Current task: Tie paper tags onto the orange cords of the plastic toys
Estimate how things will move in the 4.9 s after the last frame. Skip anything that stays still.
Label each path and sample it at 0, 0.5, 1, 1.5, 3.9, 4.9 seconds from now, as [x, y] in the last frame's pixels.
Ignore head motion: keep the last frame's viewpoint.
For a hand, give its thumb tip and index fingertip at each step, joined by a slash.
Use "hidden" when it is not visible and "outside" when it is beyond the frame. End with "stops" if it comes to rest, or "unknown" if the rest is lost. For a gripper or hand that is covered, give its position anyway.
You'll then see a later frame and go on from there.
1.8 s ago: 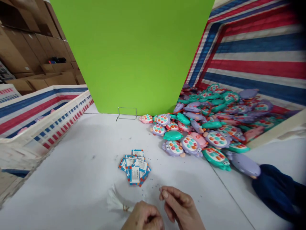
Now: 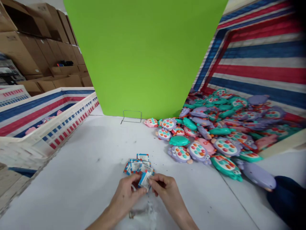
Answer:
purple pop-button toy with orange cord: [198, 151] [198, 151] [198, 151] [198, 151] [195, 171] [204, 179]
blue and white paper tag: [145, 179] [156, 184] [163, 193] [171, 214] [252, 217] hidden
thin clear plastic tag fastener: [149, 181] [159, 186] hidden hidden hidden hidden
left hand: [145, 189]/[145, 185] [153, 191]/[153, 202] [158, 196]/[156, 210] [171, 197]/[167, 207] [206, 162]/[204, 166] [212, 166]/[212, 172]
right hand: [149, 180]/[148, 188] [162, 188]/[160, 195] [164, 195]/[165, 205] [169, 204]/[177, 215] [234, 195]/[234, 205] [234, 176]/[222, 173]

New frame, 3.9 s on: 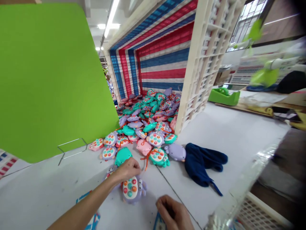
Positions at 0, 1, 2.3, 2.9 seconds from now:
purple pop-button toy with orange cord: [132, 188] [131, 200] [132, 209] [135, 222]
left hand: [139, 172]/[140, 176] [135, 180]/[137, 186] [134, 178]/[134, 182] [148, 196]/[151, 199]
right hand: [155, 199]/[157, 209] [148, 181]/[143, 182] [163, 198]/[165, 208] [154, 187]/[152, 188]

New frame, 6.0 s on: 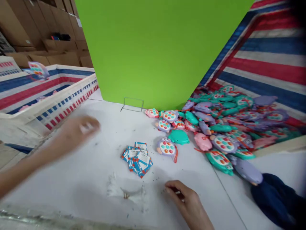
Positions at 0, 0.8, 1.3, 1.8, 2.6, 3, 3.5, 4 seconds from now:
blue and white paper tag: [144, 158] [144, 158] [144, 158] [144, 158] [144, 158] [145, 159] [145, 158] [152, 165]
thin clear plastic tag fastener: hidden hidden hidden [167, 198] [169, 184] [177, 186] [154, 167] [157, 173]
left hand: [170, 200]/[168, 193] [136, 206]/[141, 206] [139, 214]/[143, 204] [166, 195]/[164, 208] [170, 199]/[167, 214] [143, 160]/[144, 157] [142, 157]/[143, 160] [151, 167]/[146, 170]
right hand: [167, 190]/[165, 191] [154, 199]/[148, 205] [192, 193]/[192, 197] [173, 205]/[165, 203] [169, 188]/[166, 187] [178, 187]/[175, 196] [156, 169]/[154, 174] [157, 171]/[158, 183]

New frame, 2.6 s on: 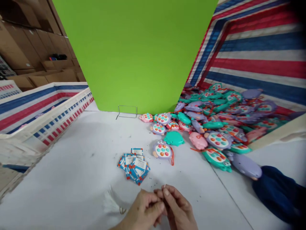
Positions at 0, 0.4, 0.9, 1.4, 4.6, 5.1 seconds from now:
purple pop-button toy with orange cord: [163, 150] [163, 150] [163, 150] [163, 150] [163, 150] [169, 171]
blue and white paper tag: [140, 164] [142, 165] [140, 164] [145, 170] hidden hidden
thin clear plastic tag fastener: [164, 188] [172, 189] [149, 171] [151, 177] hidden hidden
left hand: [165, 203]/[164, 220] [139, 166]/[140, 163] [137, 163]/[139, 166] [143, 172]/[140, 175] [167, 163]/[169, 161] [164, 159]/[166, 154]
right hand: [164, 191]/[161, 192] [173, 190]/[172, 200] [151, 174]/[150, 179] [149, 175]/[153, 188] unknown

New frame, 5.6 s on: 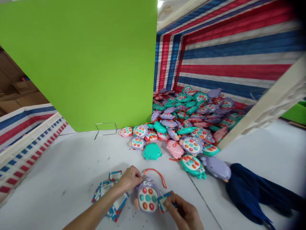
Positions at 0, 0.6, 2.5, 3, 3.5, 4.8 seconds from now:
purple pop-button toy with orange cord: [148, 196] [150, 202] hidden hidden [176, 222] outside
thin clear plastic tag fastener: [162, 196] [152, 189] hidden hidden hidden hidden
right hand: [165, 200]/[167, 212] [157, 192]/[156, 202] unknown

